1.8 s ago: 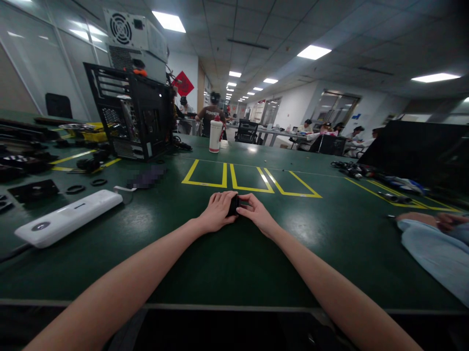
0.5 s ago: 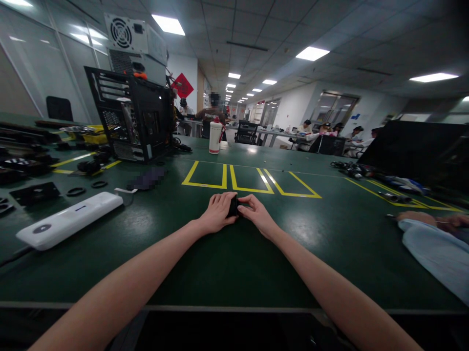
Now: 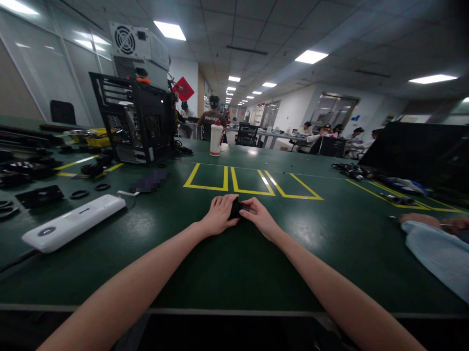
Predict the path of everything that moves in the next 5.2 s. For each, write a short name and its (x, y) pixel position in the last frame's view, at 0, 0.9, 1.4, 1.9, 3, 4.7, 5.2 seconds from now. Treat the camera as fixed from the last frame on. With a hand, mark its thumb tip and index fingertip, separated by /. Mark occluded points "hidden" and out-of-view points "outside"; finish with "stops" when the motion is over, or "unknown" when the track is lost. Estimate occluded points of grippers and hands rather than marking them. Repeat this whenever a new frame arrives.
small black plastic assembly: (235, 209) (238, 210) (237, 209) (237, 207) (76, 308) (79, 275) (140, 239)
left hand: (238, 219)/(240, 198) (238, 213)/(233, 192) (236, 214)/(228, 199) (241, 216)/(236, 196) unknown
right hand: (242, 213)/(243, 205) (240, 221)/(240, 205) (239, 221)/(240, 204) (243, 216)/(240, 204) (61, 331)/(82, 294) (51, 328)/(88, 261) (238, 276)/(226, 260)

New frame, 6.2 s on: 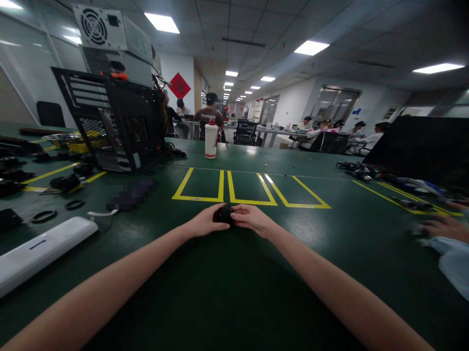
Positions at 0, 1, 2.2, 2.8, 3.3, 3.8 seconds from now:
small black plastic assembly: (224, 215) (220, 234) (220, 235) (221, 237) stops
left hand: (228, 227)/(228, 204) (226, 247)/(231, 215) (222, 243)/(231, 218) (228, 254)/(232, 221) stops
right hand: (231, 216)/(230, 210) (229, 241)/(228, 222) (231, 245)/(232, 229) stops

